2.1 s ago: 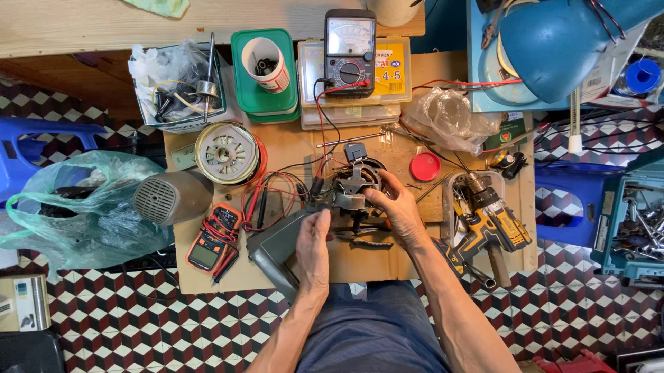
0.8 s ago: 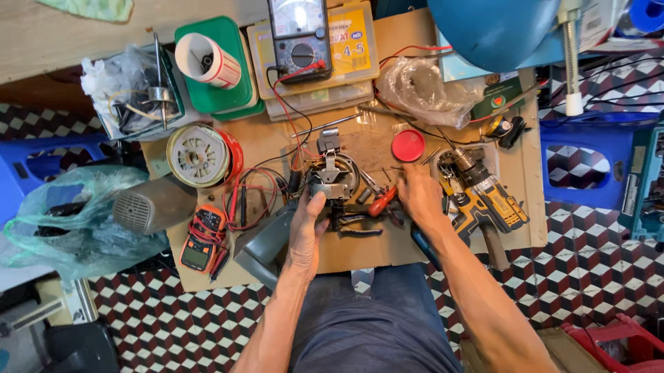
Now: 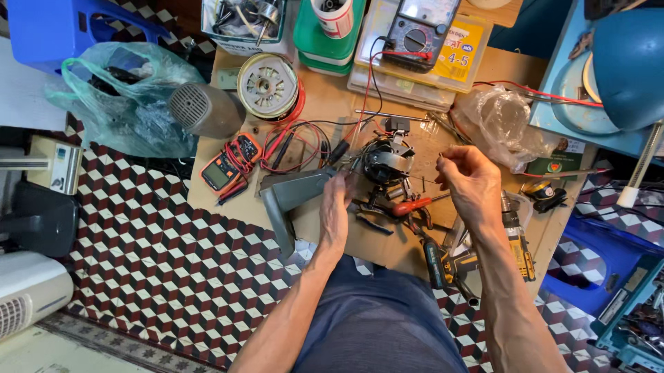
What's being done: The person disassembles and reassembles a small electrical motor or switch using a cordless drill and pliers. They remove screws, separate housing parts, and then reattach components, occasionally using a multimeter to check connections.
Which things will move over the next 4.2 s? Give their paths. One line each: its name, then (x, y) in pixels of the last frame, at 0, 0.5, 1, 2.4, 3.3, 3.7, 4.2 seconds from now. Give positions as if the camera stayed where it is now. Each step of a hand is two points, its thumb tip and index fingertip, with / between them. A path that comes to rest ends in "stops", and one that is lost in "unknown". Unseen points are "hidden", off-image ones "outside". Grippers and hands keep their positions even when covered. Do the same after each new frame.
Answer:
fan motor with gray plastic stand: (380, 166) (389, 166) (390, 168) (394, 163) (386, 165) (387, 162) (396, 163)
small dark screw: (441, 156) (424, 154) (432, 150) hidden hidden hidden hidden
left hand: (337, 181)/(344, 170) (365, 186)/(361, 171) (367, 176)/(367, 174) (368, 181)/(368, 178) (385, 231)/(398, 203) (359, 173)/(358, 167) (376, 167)/(373, 162)
right hand: (441, 161)/(442, 158) (434, 156)/(432, 147) (434, 154)/(431, 147) (508, 236)/(510, 223) (396, 218)/(406, 208) (402, 217)/(419, 200) (461, 245)/(474, 234)

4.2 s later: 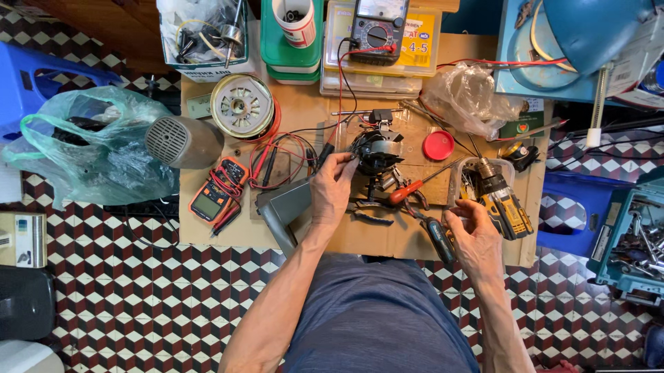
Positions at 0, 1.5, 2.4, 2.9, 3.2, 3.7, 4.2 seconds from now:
yellow and black cordless drill: (502, 207) (502, 207) (501, 205) (578, 244) (478, 193) (460, 174) (450, 179)
right hand: (449, 214)/(458, 202) (481, 222)/(485, 220) (479, 215)/(479, 216) (525, 258)/(525, 231) (443, 231)/(449, 211) (421, 211)/(430, 203) (414, 219)/(418, 195)

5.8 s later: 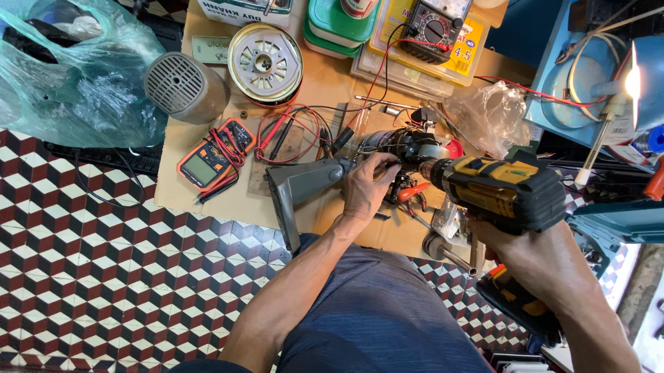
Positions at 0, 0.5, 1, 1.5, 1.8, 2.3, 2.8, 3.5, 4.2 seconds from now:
yellow and black cordless drill: (500, 192) (499, 194) (498, 192) (495, 177) (486, 179) (478, 177) (480, 177) (474, 163) (530, 199)
right hand: (466, 221)/(475, 213) (463, 220)/(469, 214) (459, 221)/(467, 214) (459, 208)/(465, 197) (451, 212)/(459, 197) (449, 208)/(456, 194) (450, 207)/(458, 196) (453, 200)/(464, 178) (490, 230)/(496, 205)

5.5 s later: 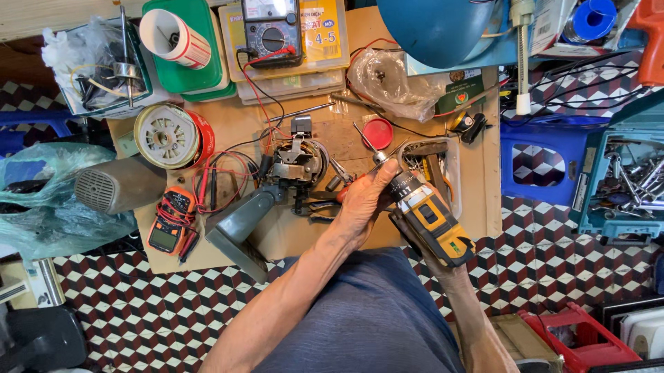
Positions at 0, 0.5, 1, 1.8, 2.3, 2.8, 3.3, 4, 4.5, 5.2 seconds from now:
fan motor with gray plastic stand: (295, 166) (295, 166) (295, 166) (295, 166) (295, 166) (280, 161) stops
yellow and black cordless drill: (430, 219) (431, 215) (419, 217) (415, 231) (417, 231) (414, 176) (397, 162) (395, 164) (378, 153) (356, 137)
left hand: (388, 163)/(408, 174) (385, 163)/(407, 168) (398, 158)/(424, 172) (402, 168)/(413, 182) (385, 163)/(411, 183) (261, 167)/(246, 154) (277, 168)/(266, 148) (279, 169)/(266, 147) (281, 170)/(266, 146) (287, 171)/(265, 149)
right hand: (403, 225)/(418, 194) (401, 230)/(406, 218) (397, 235)/(401, 223) (401, 230)/(430, 191) (406, 235)/(431, 199) (383, 208)/(388, 180) (370, 200)/(376, 176) (369, 199)/(376, 177) (359, 188)/(360, 162) (341, 173)/(330, 145)

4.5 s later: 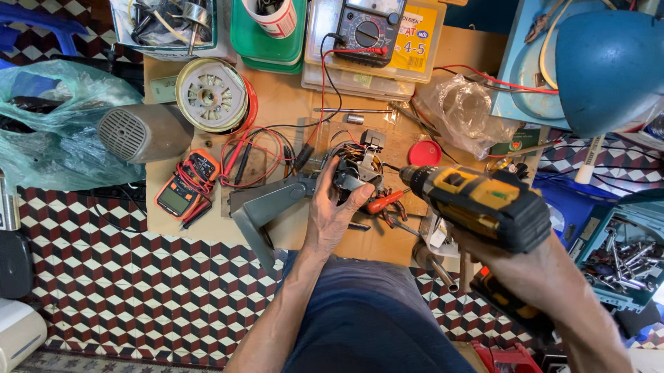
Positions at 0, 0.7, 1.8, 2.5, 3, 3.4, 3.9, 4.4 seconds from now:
yellow and black cordless drill: (483, 205) (469, 185) (528, 248) (519, 243) (489, 220) (487, 214) (489, 214) (469, 197)
left hand: (368, 191)/(345, 156) (368, 190)/(339, 156) (347, 182)/(331, 158) (343, 173)/(329, 158) (360, 194)/(335, 164) (374, 196)/(342, 161) (379, 198)/(345, 160) (379, 194)/(346, 159)
right hand: (454, 235)/(455, 205) (444, 216)/(432, 181) (496, 264)/(493, 251) (497, 264)/(492, 251) (464, 247)/(464, 233) (453, 244)/(454, 220) (454, 242)/(461, 223) (458, 228)/(462, 213)

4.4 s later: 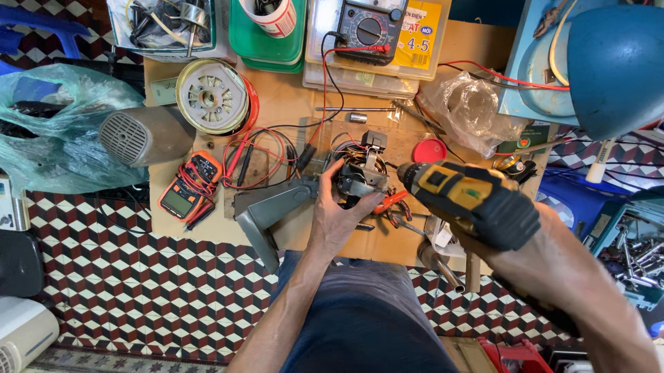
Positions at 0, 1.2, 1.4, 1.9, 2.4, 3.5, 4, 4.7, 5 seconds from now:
yellow and black cordless drill: (473, 202) (460, 190) (462, 188) (464, 183) (462, 190) (475, 238) (442, 232) stops
left hand: (378, 199)/(342, 161) (384, 199)/(342, 163) (384, 199)/(342, 163) (384, 200)/(343, 164) (386, 200)/(344, 163) (345, 194)/(338, 176) (350, 190)/(347, 173) stops
right hand: (461, 235)/(465, 218) (450, 223)/(443, 180) (451, 225)/(451, 185) (454, 220)/(459, 194) (454, 220)/(448, 162) (433, 274)/(444, 252) (408, 267)/(417, 245) (405, 268)/(420, 245) (408, 268)/(421, 249)

